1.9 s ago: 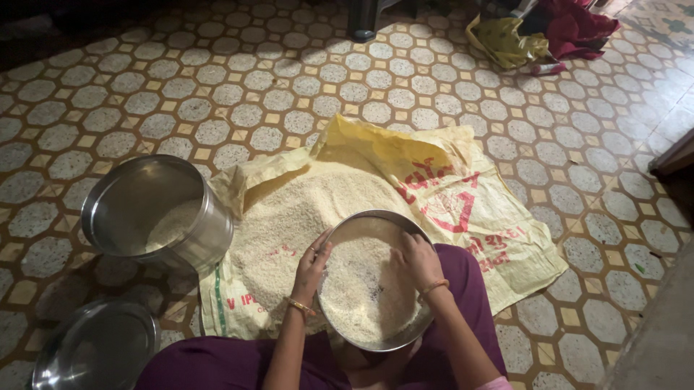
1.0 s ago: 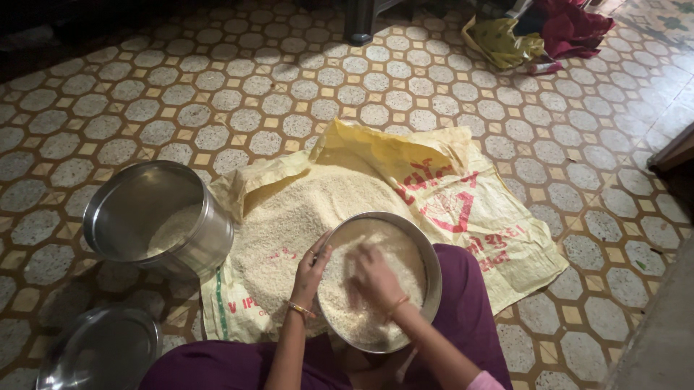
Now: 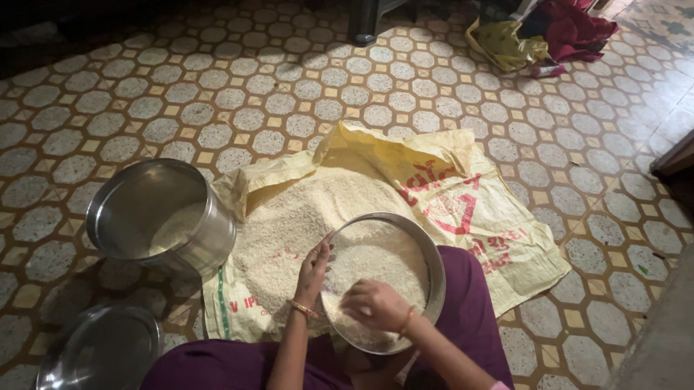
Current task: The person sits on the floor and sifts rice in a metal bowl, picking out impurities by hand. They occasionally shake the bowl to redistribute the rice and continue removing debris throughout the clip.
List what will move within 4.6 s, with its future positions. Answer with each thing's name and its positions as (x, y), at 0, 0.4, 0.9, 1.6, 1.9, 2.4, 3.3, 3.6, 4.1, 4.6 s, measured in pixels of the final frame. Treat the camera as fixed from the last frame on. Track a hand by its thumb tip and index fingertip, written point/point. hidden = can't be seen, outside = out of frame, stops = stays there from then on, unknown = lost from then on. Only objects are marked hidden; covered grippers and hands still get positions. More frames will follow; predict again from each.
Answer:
right hand: (342, 311)/(340, 307) (368, 344)/(365, 342) (373, 265)/(368, 249) (375, 265)/(368, 253) (397, 317)/(406, 314) (405, 240)/(399, 234) (349, 272)/(341, 272) (370, 277)/(367, 274) (377, 285)/(372, 275) (373, 253)/(363, 240)

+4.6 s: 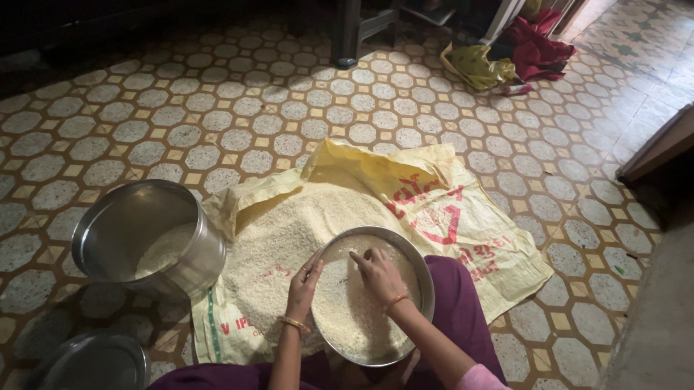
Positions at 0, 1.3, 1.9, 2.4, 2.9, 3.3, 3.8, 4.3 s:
right hand: (360, 265)/(350, 253) (351, 255)/(349, 248) (339, 257)/(339, 254) (338, 259)/(339, 257) (348, 261)/(351, 259) (343, 263)/(342, 261) (341, 265)/(342, 265) (345, 261)/(346, 260)

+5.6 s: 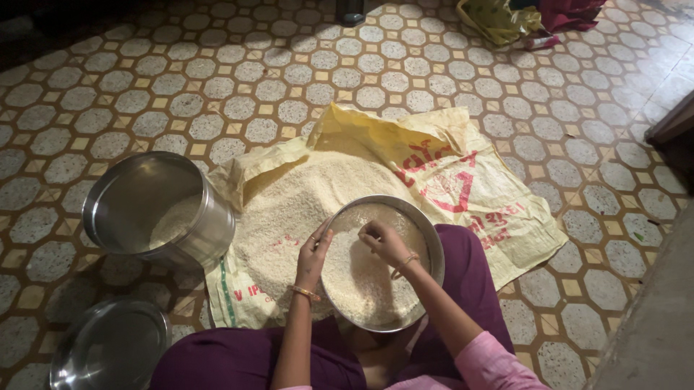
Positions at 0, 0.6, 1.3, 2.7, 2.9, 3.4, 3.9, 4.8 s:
round metal sieve bowl: (382, 264) (381, 264) (381, 264) (387, 267) (387, 268) (385, 267) (383, 269) (221, 198)
left hand: (330, 232)/(330, 219) (327, 233)/(328, 221) (327, 233)/(328, 222) (335, 239)/(332, 227) (334, 241)/(331, 229) (329, 242)/(328, 231) (328, 244)/(327, 234) (171, 243)/(140, 237)
right hand: (362, 237)/(363, 236) (463, 173)/(463, 165) (384, 236)/(388, 219) (405, 297)/(397, 292) (383, 330)/(379, 327) (369, 236)/(359, 222) (378, 299)/(374, 297) (429, 193)/(419, 195)

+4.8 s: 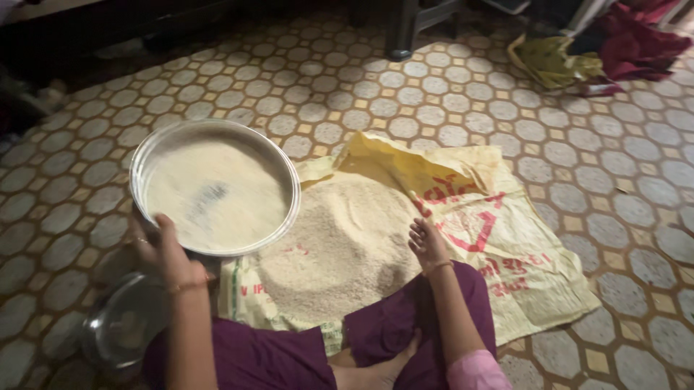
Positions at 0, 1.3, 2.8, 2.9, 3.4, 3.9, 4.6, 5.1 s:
round metal sieve bowl: (215, 188) (193, 167) (396, 186) (393, 185) (380, 201) (366, 227) (359, 235) (363, 233)
left hand: (165, 216)/(145, 209) (220, 197)/(235, 180) (355, 224)/(342, 220) (357, 211)/(341, 208) (319, 200)/(315, 189) (327, 235)/(318, 220) (311, 228)/(306, 219) (317, 227)/(315, 222)
right hand: (425, 220)/(417, 221) (434, 220)/(443, 213) (411, 221)/(434, 207) (409, 222)/(429, 210) (408, 231)/(404, 231) (415, 221)/(406, 228) (414, 221)/(392, 233) (419, 221)/(400, 228)

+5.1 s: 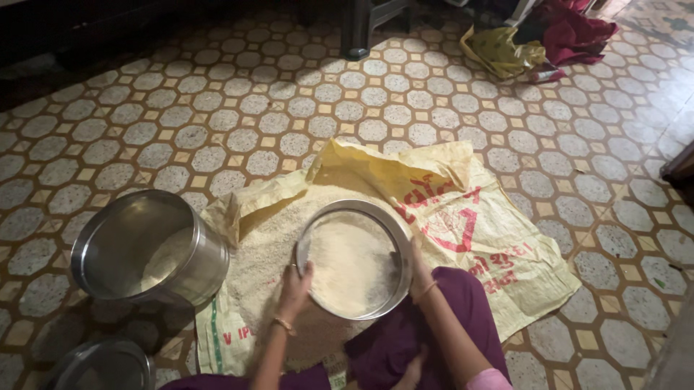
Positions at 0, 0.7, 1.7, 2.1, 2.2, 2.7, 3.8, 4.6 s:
round metal sieve bowl: (355, 260) (299, 268) (322, 241) (313, 279) (341, 275) (343, 274) (355, 259) (309, 268)
left hand: (304, 262)/(300, 256) (247, 264)/(261, 266) (295, 275)/(271, 271) (246, 268)/(250, 252) (283, 270)/(285, 259) (292, 281)/(290, 269) (300, 266)/(289, 254) (261, 279)/(270, 277)
right hand: (411, 239)/(390, 247) (401, 251)/(366, 256) (377, 263)/(383, 243) (375, 274)/(374, 252) (395, 246)/(382, 246) (405, 241)/(378, 249) (424, 240)/(383, 247) (408, 241)/(368, 246)

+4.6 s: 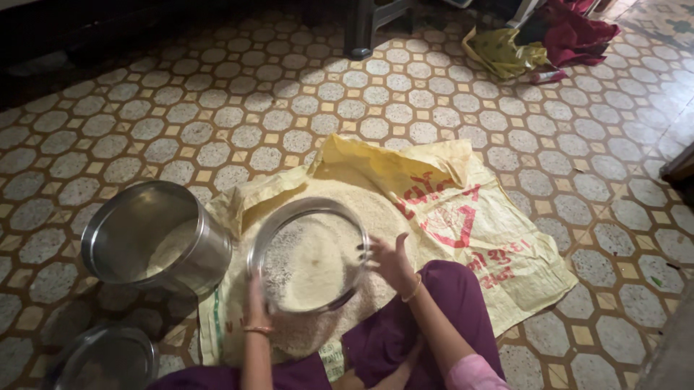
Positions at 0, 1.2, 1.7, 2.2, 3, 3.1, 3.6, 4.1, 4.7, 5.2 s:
round metal sieve bowl: (309, 257) (358, 306) stops
left hand: (263, 266)/(271, 266) (296, 273)/(305, 260) (280, 269)/(301, 256) (295, 273)/(304, 257) stops
right hand: (407, 233)/(368, 237) (401, 241)/(389, 255) (428, 230)/(411, 232) (326, 308)/(327, 305) (349, 291)/(352, 286) (361, 283)/(361, 278) (359, 288)/(355, 283) (352, 286)/(347, 282) (352, 287)/(348, 284) (355, 285)/(353, 277)

